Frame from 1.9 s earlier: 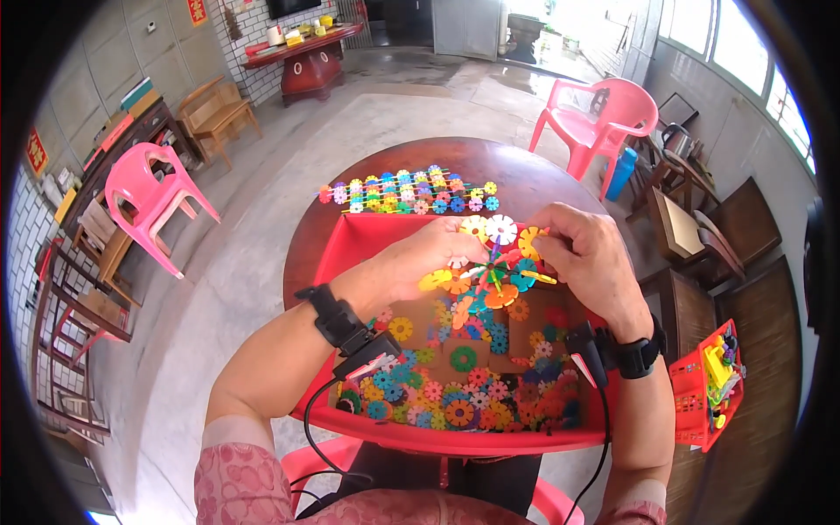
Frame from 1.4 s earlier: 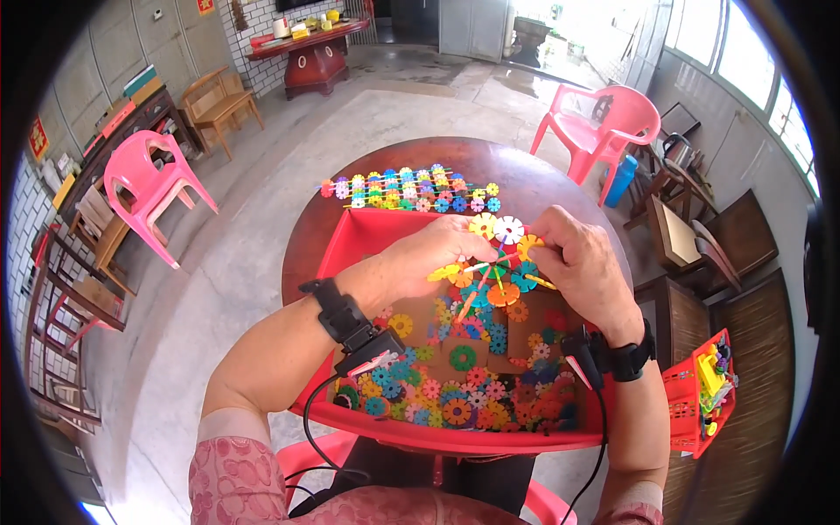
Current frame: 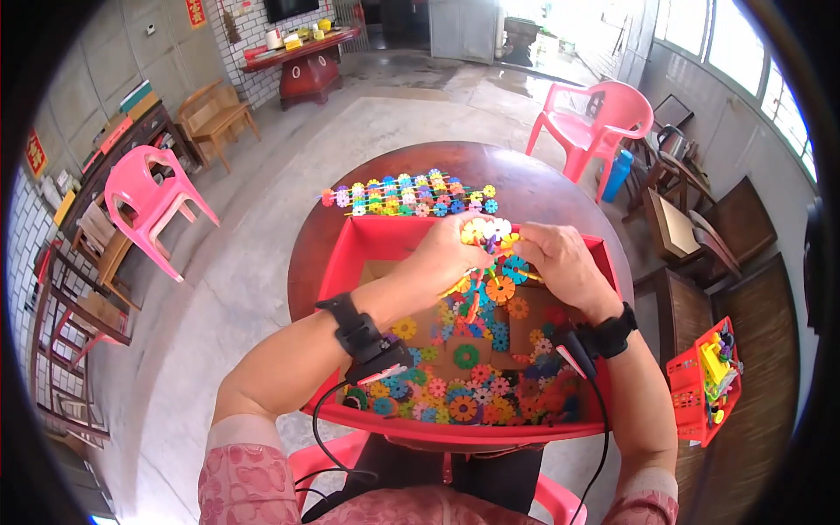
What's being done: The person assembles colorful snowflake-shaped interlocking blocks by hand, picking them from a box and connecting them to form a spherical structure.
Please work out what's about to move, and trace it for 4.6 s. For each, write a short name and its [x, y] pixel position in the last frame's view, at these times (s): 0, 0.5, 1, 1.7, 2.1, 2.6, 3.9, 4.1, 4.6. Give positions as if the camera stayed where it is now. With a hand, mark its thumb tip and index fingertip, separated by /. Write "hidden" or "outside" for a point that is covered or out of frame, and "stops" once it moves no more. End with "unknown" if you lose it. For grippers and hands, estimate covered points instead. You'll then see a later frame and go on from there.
colorful snowflake block ball: [490, 266] [490, 270] [481, 235] [489, 241] [483, 257] [494, 269] [481, 281] [478, 268] [485, 231]
coral red snowflake block: hidden hidden hidden hidden hidden [538, 227] [520, 251] [556, 277] hidden
left hand: [498, 257]/[504, 228] [489, 247]/[495, 236] [472, 200]/[476, 194] [478, 198]/[488, 202] [474, 200]/[490, 209] [494, 234]/[502, 231] [485, 258]/[491, 248] [480, 246]/[484, 237] [477, 199]/[480, 190]
right hand: [519, 244]/[532, 243] [529, 224]/[534, 249] [501, 313]/[490, 301] [473, 326]/[467, 318] [535, 241]/[530, 238] [547, 219]/[539, 223] [534, 242]/[523, 243] [557, 259]/[555, 257] [475, 344]/[452, 335]

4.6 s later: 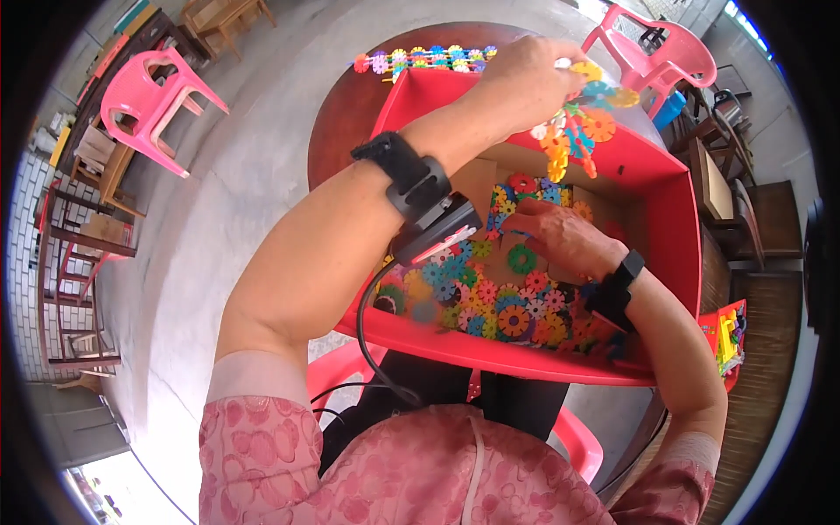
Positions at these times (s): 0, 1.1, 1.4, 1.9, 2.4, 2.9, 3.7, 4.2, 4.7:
colorful snowflake block ball: [579, 118] [581, 111] [578, 110] [566, 106] [584, 172] [595, 182] [587, 194] [593, 194] [606, 208]
coral pink snowflake block: hidden hidden hidden [538, 280] [664, 147] [643, 157] [626, 160] [615, 166] [648, 162]
left hand: [578, 79]/[577, 71] [575, 73]/[573, 60] [571, 76]/[570, 61] [560, 68]/[562, 63] [596, 142]/[594, 139] [601, 151]/[597, 134] [593, 153]/[599, 143] [583, 154]/[593, 148] [613, 168]/[612, 153]
right hand: [533, 248]/[509, 232] [504, 242]/[501, 215] [502, 242]/[503, 225] [550, 282]/[546, 286] [675, 152]/[667, 141] [655, 160]/[660, 153] [634, 164]/[642, 158] [621, 169]/[632, 153] [652, 171]/[656, 156]

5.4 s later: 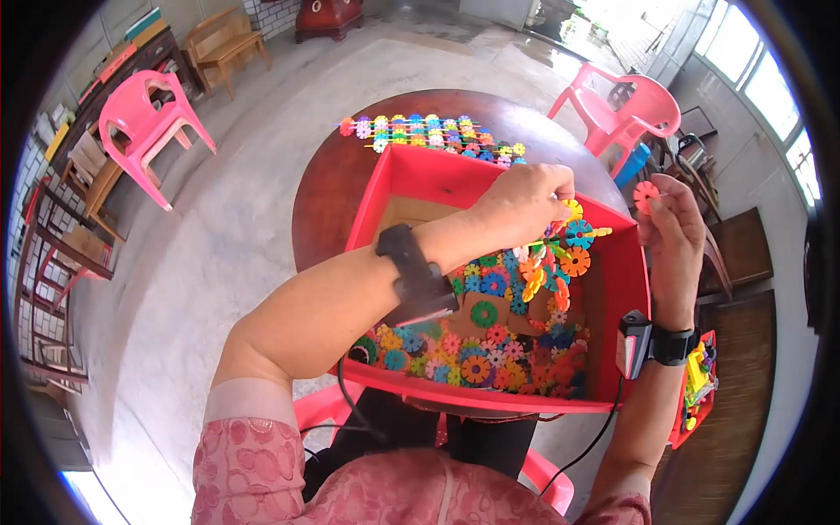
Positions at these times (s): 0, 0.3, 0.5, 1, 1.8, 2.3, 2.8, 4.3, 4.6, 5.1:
colorful snowflake block ball: [556, 252] [546, 251] [541, 257] [537, 269] [535, 289] [547, 278] [561, 252] [548, 188] stops
coral pink snowflake block: [646, 197] [629, 204] [599, 211] [580, 228] [580, 254] [581, 242] [586, 229] [589, 157] [592, 158] [594, 172]
left hand: [568, 206]/[565, 194] [561, 215]/[554, 213] [564, 224]/[562, 224] [561, 239]/[559, 240] [559, 262]/[559, 262] [561, 239]/[561, 229] [560, 219]/[566, 211] [551, 139]/[550, 152] [557, 126]/[565, 145] [545, 127]/[559, 155]
right hand: [658, 198]/[655, 182] [636, 206]/[631, 200] [607, 214]/[601, 211] [593, 229]/[588, 224] [586, 258]/[587, 249] [588, 236]/[587, 240] [595, 230]/[599, 225] [513, 297]/[497, 283] [484, 283]/[467, 273] [478, 284]/[469, 276]

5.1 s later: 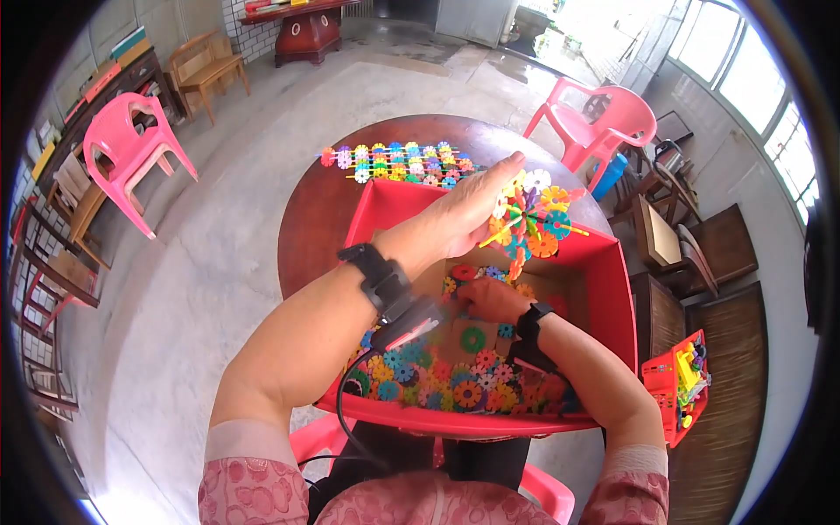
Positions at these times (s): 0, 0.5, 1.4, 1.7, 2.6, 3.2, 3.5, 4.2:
colorful snowflake block ball: [533, 218] [534, 206] [536, 210] [533, 209] [537, 213] [537, 218] [532, 231] [510, 225]
coral pink snowflake block: [574, 196] [578, 184] [577, 187] [574, 185] [579, 189] [580, 192] [572, 205] [547, 201]
left hand: [524, 155]/[538, 181] [528, 140]/[541, 166] [530, 149]/[542, 173] [524, 148]/[538, 172] [530, 153]/[541, 178] [540, 162]/[548, 181] [537, 199]/[537, 195] [514, 198]/[510, 184]
right hand: [464, 308]/[454, 301] [472, 297]/[468, 296] [476, 295]/[477, 292] [476, 282]/[472, 273] [481, 303]/[467, 289] [461, 313]/[449, 296] [459, 303]/[445, 269] [456, 315]/[440, 304]

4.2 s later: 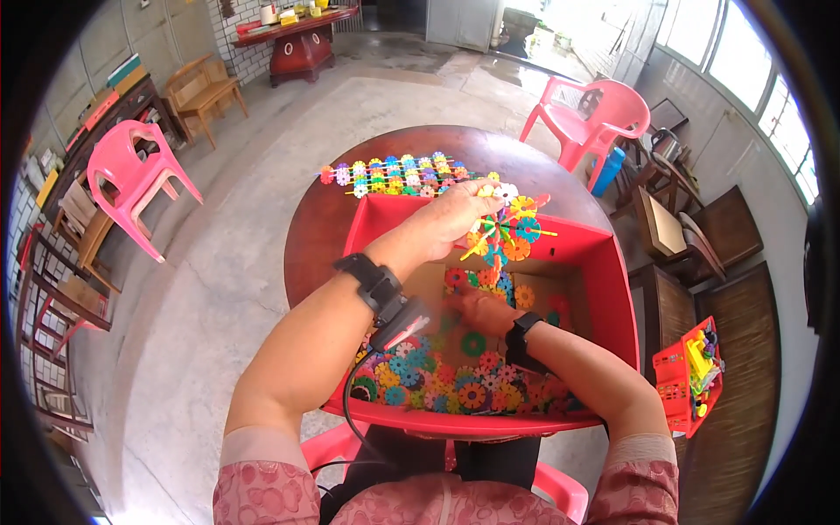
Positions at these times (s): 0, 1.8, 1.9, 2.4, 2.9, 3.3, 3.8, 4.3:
colorful snowflake block ball: [505, 227] [511, 209] [505, 206] [510, 214] [515, 232] [514, 220] [514, 202] [515, 193]
coral pink snowflake block: [541, 201] [543, 185] [539, 178] [542, 184] [544, 182] [546, 180] stops
light blue snowflake block: hidden hidden hidden [522, 260] [559, 188] [548, 199] [552, 193] [554, 199]
left hand: [506, 201]/[504, 186] [499, 153]/[511, 169] [494, 151]/[505, 166] [496, 158]/[516, 176] [526, 191]/[529, 194] [532, 219]/[532, 199] [520, 206]/[528, 181] [518, 203]/[523, 175]
right hand: [462, 319]/[446, 309] [462, 311]/[459, 297] [459, 313]/[456, 296] [526, 249]/[521, 244] [570, 192]/[570, 190] [563, 199]/[569, 193] [563, 201]/[564, 187] [567, 208]/[571, 194]

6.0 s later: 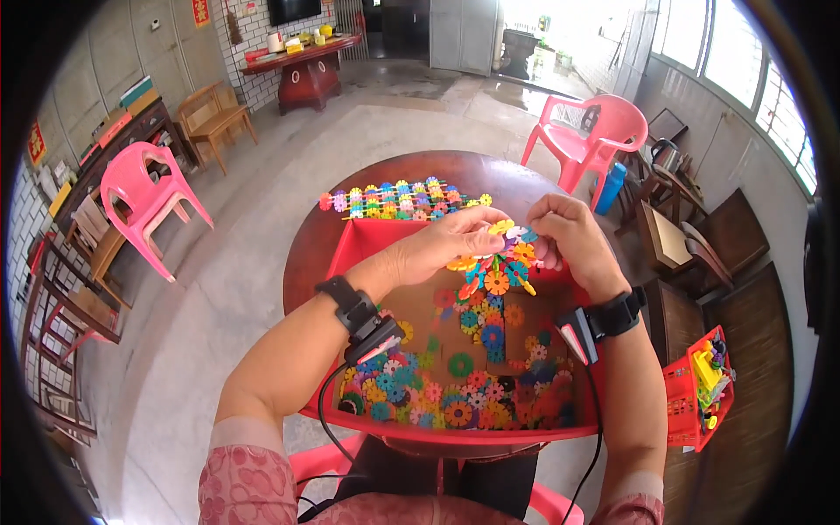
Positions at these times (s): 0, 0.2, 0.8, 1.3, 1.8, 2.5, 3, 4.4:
colorful snowflake block ball: [499, 259] [512, 236] [486, 197] [481, 201] [482, 216] [483, 212] [497, 224] [494, 263]
light blue snowflake block: [537, 222] [549, 221] [525, 197] [525, 216] [524, 239] [527, 232] [535, 237] hidden
teal snowflake block: hidden hidden hidden hidden hidden [473, 291] [552, 200] [523, 210]
left hand: [497, 225]/[506, 221] [460, 180]/[496, 193] [479, 189]/[485, 182] [478, 181]/[490, 186] [483, 202]/[494, 192] [481, 200]/[499, 184] [473, 214]/[499, 187] [485, 204]/[505, 216]
right hand: [539, 222]/[532, 225] [559, 205]/[552, 208] [547, 212]/[538, 224] [479, 323]/[465, 316] [477, 323]/[472, 317] [477, 299]/[478, 290] [564, 195]/[558, 195] [536, 212]/[535, 202]

